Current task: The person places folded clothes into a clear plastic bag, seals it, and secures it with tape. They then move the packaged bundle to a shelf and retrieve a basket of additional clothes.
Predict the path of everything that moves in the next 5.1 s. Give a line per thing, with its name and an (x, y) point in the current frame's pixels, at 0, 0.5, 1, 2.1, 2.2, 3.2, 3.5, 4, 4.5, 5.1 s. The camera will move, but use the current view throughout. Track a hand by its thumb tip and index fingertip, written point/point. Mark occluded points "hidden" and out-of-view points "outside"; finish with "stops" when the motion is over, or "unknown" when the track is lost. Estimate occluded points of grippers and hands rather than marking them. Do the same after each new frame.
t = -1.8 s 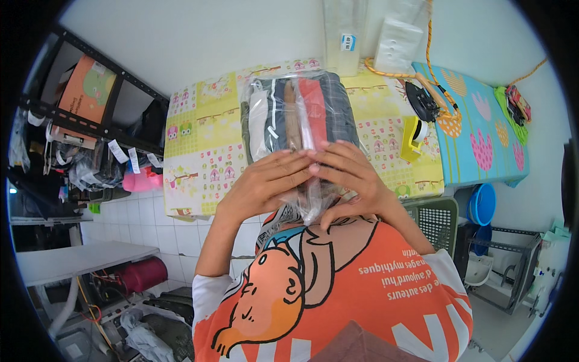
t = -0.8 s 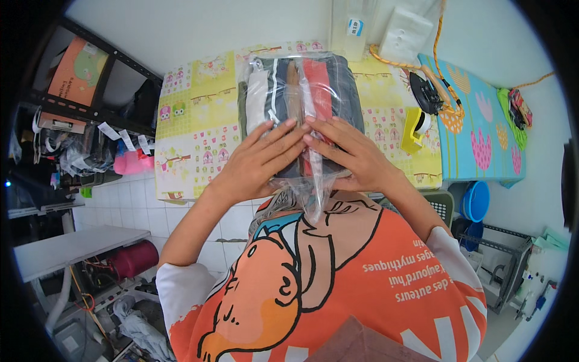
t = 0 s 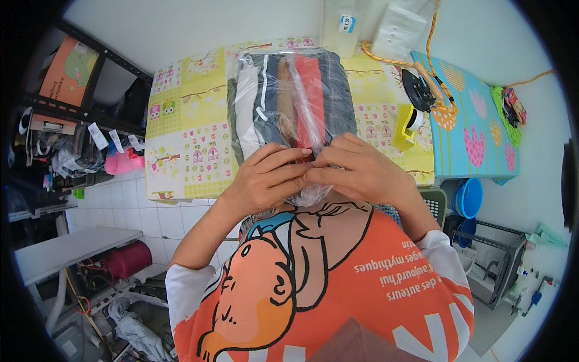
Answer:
clear plastic bag of folded clothes: (291, 107) (289, 108) (290, 107) (292, 112) (292, 113) (289, 117) stops
left hand: (294, 187)/(307, 177) (289, 177)/(288, 177) (298, 181)/(303, 167) (303, 198)/(315, 180) (305, 199)/(316, 182) (298, 201)/(301, 196) (295, 199)/(291, 191) (307, 206)/(297, 196) (303, 205)/(305, 206) (312, 195)/(306, 192)
right hand: (327, 187)/(320, 179) (339, 174)/(341, 165) (330, 183)/(336, 171) (341, 199)/(328, 112) (339, 201)/(324, 116) (320, 168)/(304, 165) (314, 178)/(310, 169) (304, 173)/(307, 168) (314, 183)/(308, 173) (301, 181)/(309, 171)

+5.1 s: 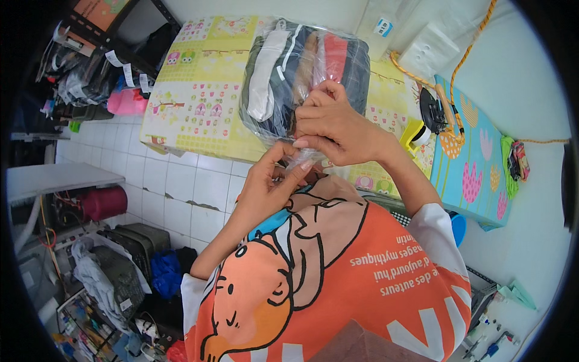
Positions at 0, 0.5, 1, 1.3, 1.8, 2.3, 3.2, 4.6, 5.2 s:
left hand: (306, 164)/(300, 162) (290, 162)/(288, 163) (301, 164)/(304, 183) (300, 170)/(301, 185) (309, 162)/(302, 149) (302, 181)/(303, 152) (326, 164)/(300, 106) (309, 153)/(296, 151) (293, 155)/(284, 144)
right hand: (299, 146)/(309, 140) (297, 145)/(307, 138) (310, 145)/(310, 137) (312, 150)/(308, 141) (306, 143)/(308, 129) (322, 148)/(303, 131) (339, 132)/(328, 102) (314, 131)/(301, 126) (308, 137)/(302, 127)

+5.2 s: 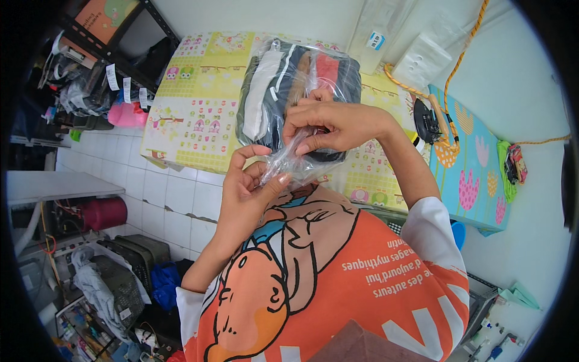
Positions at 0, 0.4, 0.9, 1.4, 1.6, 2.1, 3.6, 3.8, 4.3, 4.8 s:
left hand: (286, 173)/(277, 162) (271, 179)/(274, 181) (274, 179)/(281, 193) (293, 176)/(281, 157) (289, 176)/(286, 163) (279, 181)/(281, 174) (285, 186)/(278, 191) (291, 198)/(287, 188) (273, 164)/(287, 152) (273, 181)/(286, 174)
right hand: (301, 155)/(294, 146) (301, 154)/(295, 145) (300, 159)/(298, 152) (293, 156)/(300, 155) (294, 155)/(296, 152) (293, 146)/(292, 141) (299, 179)/(294, 157) (305, 173)/(293, 157) (303, 169)/(293, 160) (299, 178)/(290, 170)

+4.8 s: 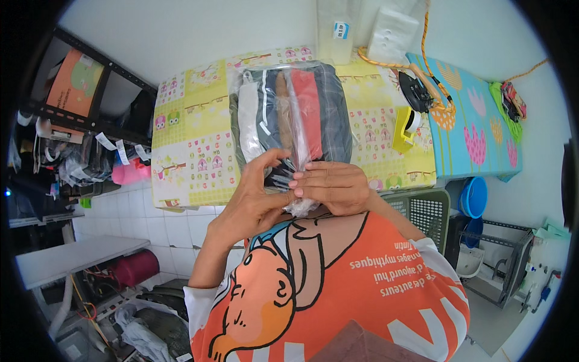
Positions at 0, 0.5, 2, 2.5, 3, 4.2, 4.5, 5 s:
left hand: (286, 203)/(296, 194) (281, 189)/(292, 183) (271, 192)/(283, 180) (279, 185)/(283, 178) (278, 191)/(287, 181) (285, 189)/(292, 179) (287, 185)/(291, 176) (290, 171)/(288, 159)
right hand: (309, 194)/(298, 191) (309, 189)/(303, 179) (411, 127)/(410, 132) (412, 150)/(413, 147) (404, 157)/(403, 157) (299, 147)/(321, 126) (311, 164)/(316, 134) (298, 159)/(297, 152)

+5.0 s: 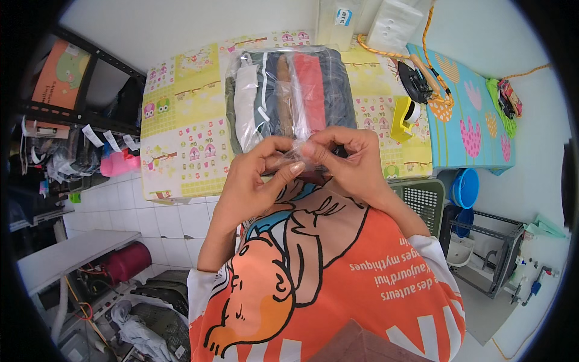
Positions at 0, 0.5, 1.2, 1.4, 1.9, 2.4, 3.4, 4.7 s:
left hand: (295, 162)/(293, 149) (291, 145)/(298, 155) (297, 155)/(294, 158) (293, 152)/(288, 160) (284, 146)/(277, 145) (291, 163)/(288, 164) (285, 165)/(287, 156) (305, 161)/(284, 121)
right hand: (306, 150)/(303, 143) (311, 164)/(305, 140) (311, 152)/(312, 144) (311, 165)/(315, 146) (310, 176)/(310, 165) (321, 166)/(318, 154) (304, 171)/(308, 161) (318, 158)/(331, 156)

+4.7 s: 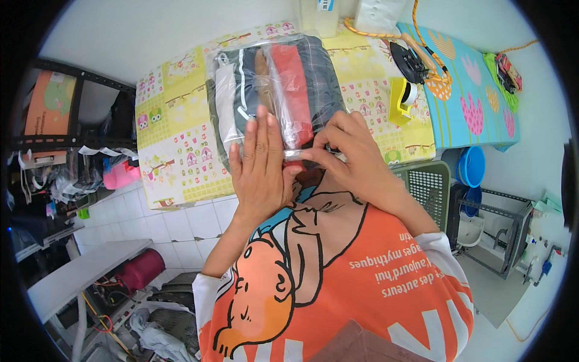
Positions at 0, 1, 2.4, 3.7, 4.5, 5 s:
clear plastic bag of folded clothes: (276, 98) (277, 96) hidden (260, 94) stops
left hand: (295, 159)/(269, 120) (283, 139)/(216, 122) unknown
right hand: (309, 155)/(322, 151) (415, 111)/(417, 117) (399, 127)/(397, 125) (279, 121)/(281, 80) (403, 107)/(399, 109) (407, 99)/(403, 103)

